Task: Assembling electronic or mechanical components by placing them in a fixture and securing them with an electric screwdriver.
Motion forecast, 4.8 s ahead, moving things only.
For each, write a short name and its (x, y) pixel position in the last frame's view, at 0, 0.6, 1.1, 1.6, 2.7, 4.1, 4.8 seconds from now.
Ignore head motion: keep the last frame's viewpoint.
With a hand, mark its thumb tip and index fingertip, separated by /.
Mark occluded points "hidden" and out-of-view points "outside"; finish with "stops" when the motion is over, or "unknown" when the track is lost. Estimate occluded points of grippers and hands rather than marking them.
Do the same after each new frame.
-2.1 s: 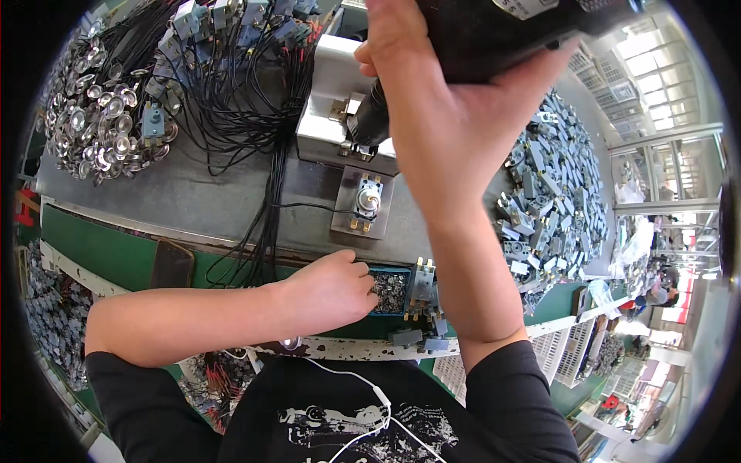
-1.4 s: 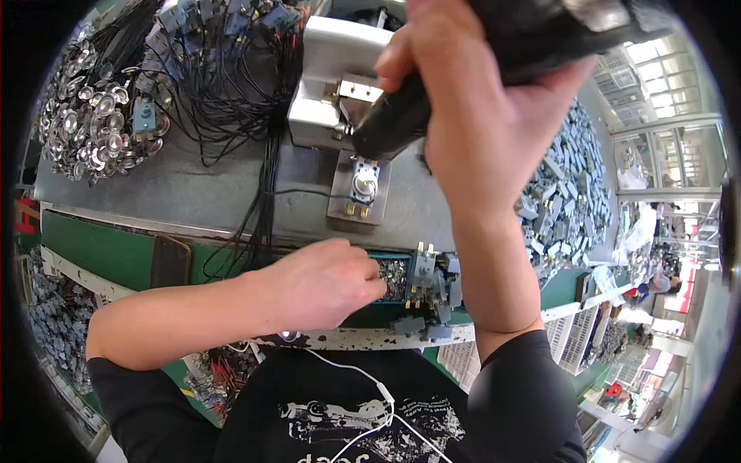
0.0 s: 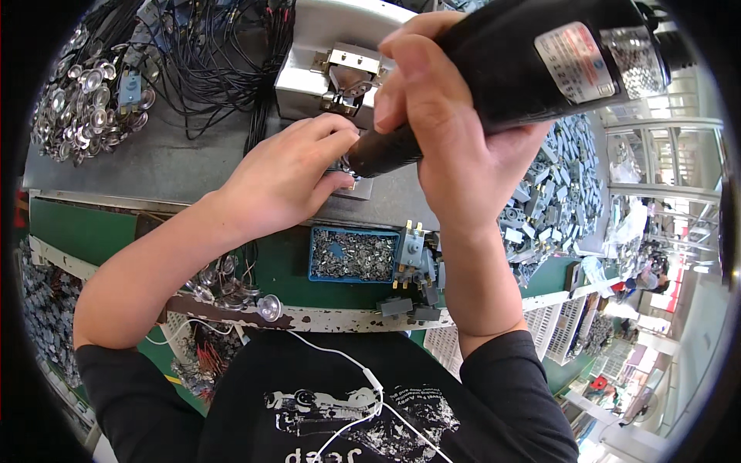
black electric screwdriver: (509, 75) (525, 94) (525, 65) (518, 74) (489, 56) stops
gray switch housing: hidden hidden hidden hidden (431, 135) (354, 153) (354, 153)
metal disc with black wire: hidden hidden hidden hidden (247, 285) (408, 203) (373, 183)
left hand: (341, 178)/(348, 143) (337, 191)/(351, 159) (314, 202)/(341, 172) outside (240, 214)/(262, 212) (317, 199)/(323, 188) (303, 177)/(322, 163)
right hand: (414, 53)/(412, 39) (528, 42)/(470, 12) (477, 32)/(465, 23) (480, 53)/(532, 34) (436, 151)/(441, 109) (384, 212)/(377, 185) (381, 175)/(351, 155)

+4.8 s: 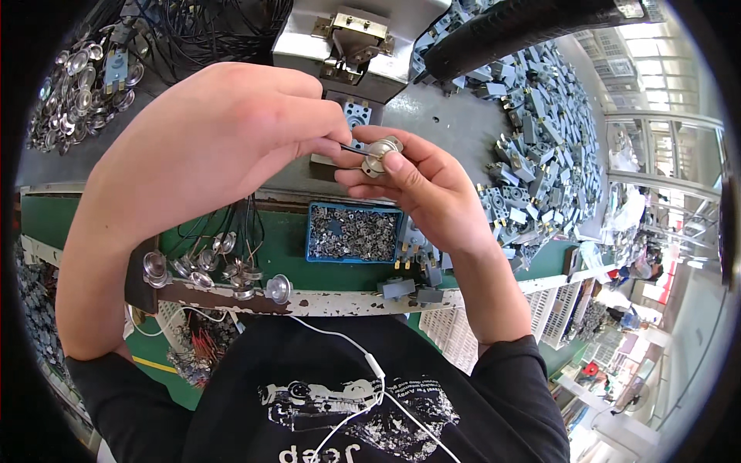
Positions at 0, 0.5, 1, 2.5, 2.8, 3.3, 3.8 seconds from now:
black electric screwdriver: (515, 25) (515, 25) (515, 25) (468, 32) (513, 8) outside outside
metal disc with black wire: (380, 156) (409, 132) (396, 169) (353, 135) stops
left hand: (304, 149)/(325, 133) (326, 161)/(340, 150) (311, 154)/(357, 153) (333, 151)/(338, 130) (340, 151)/(339, 131) stops
right hand: (388, 148)/(354, 128) (438, 135)/(403, 112) (390, 191)/(380, 143) outside/(651, 34) unknown

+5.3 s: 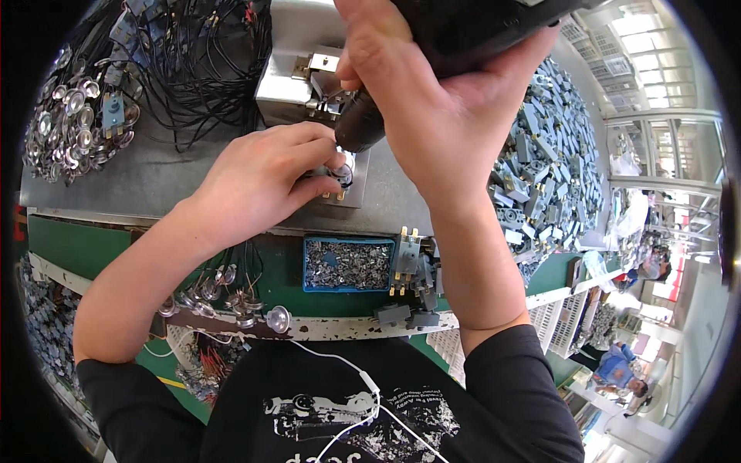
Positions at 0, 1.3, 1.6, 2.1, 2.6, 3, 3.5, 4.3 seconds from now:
black electric screwdriver: (452, 41) outside outside (508, 54) (531, 86) (488, 62) (515, 88) (502, 63)
left hand: (333, 188)/(329, 163) (333, 278)/(341, 271) (334, 283)/(347, 276) (326, 180)/(327, 173) (335, 189)/(330, 164) (333, 189)/(336, 149) (338, 189)/(343, 152) outside
right hand: (325, 19)/outside outside unknown

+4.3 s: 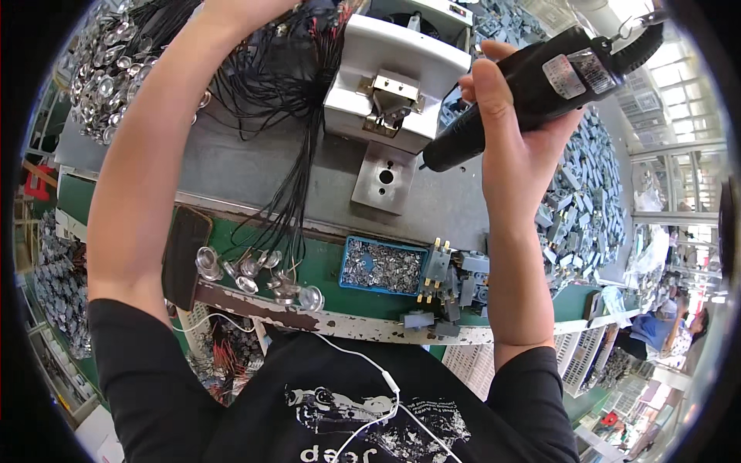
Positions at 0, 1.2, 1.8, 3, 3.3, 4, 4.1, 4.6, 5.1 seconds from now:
gray switch housing: hidden hidden (481, 182) (388, 174) (395, 171) stops
metal disc with black wire: hidden (318, 311) (347, 309) (376, 305) (392, 273) (430, 189) (410, 218) (418, 222) (406, 220)
left hand: outside (297, 231)/(312, 225) (316, 241)/(333, 239) (332, 257)/(352, 239) (366, 229)/(371, 217) (366, 204)/(381, 192) (358, 206)/(371, 198) (359, 206)/(378, 203) (356, 222)/(375, 222)
right hand: (486, 67)/(530, 54) (526, 175)/(530, 153) (480, 199)/(494, 163) (384, 203)/(396, 157) (395, 281)/(395, 233) (441, 187)/(425, 167) (428, 195)/(402, 188) (414, 241)/(405, 203) (405, 231)/(390, 201)

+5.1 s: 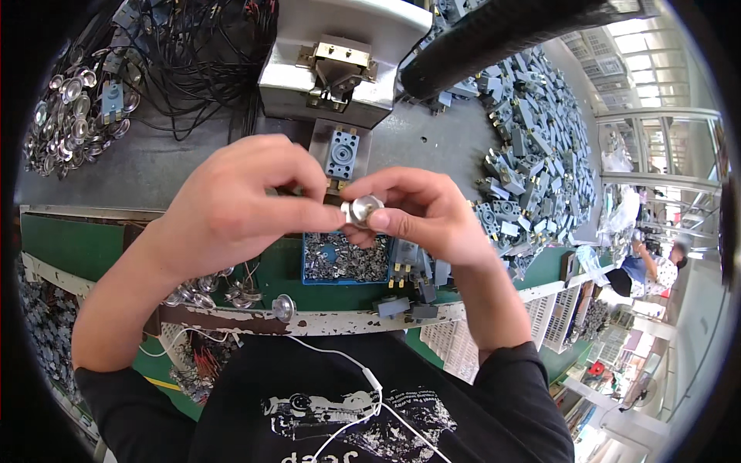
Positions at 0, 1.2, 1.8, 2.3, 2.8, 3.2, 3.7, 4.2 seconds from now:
black electric screwdriver: (492, 35) (523, 67) outside (500, 3) (479, 31) (464, 31) (428, 49) (422, 80)
metal disc with black wire: (364, 211) (341, 161) stops
left hand: (306, 221)/(327, 219) (320, 172)/(322, 156) (324, 175)/(321, 161) (325, 174)/(327, 159) (321, 173)/(325, 158) (326, 171)/(328, 155) (317, 180)/(323, 161) (337, 266)/(339, 264)
right hand: (364, 224)/(343, 189) (592, 33)/(619, 26) outside unknown

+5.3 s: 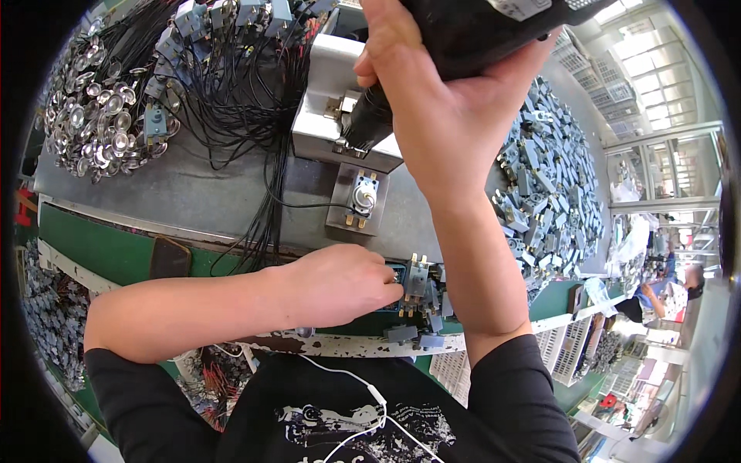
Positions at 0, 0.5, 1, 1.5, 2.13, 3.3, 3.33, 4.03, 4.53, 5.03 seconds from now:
black electric screwdriver: (463, 41) (512, 105) (534, 137) (533, 135) (522, 144) (502, 125) (501, 124) (509, 127) (515, 100) (515, 100)
gray switch housing: (364, 198) (364, 198) (364, 198) (364, 198) (364, 198) (364, 198) (364, 198) (363, 209) (164, 48) hidden
metal disc with black wire: (365, 197) (365, 197) (365, 197) (365, 197) (365, 197) (365, 197) (365, 197) (360, 214) hidden hidden
left hand: (365, 300)/(376, 294) (339, 206)/(341, 198) (355, 214)/(352, 198) (354, 214)/(354, 193) (357, 214)/(356, 191) (354, 218)/(360, 184) (354, 218)/(360, 184) (356, 203)/(367, 176) (153, 73)/(144, 41) (235, 215)/(245, 204)
right hand: (351, 14)/outside (412, 78)/(494, 24) (421, 126)/(494, 59) (445, 129)/(507, 55) (445, 122)/(533, 56) (396, 122)/(399, 94) (393, 123)/(396, 92) (462, 107)/(552, 57) (513, 172)/(525, 157) (524, 183)/(526, 153)

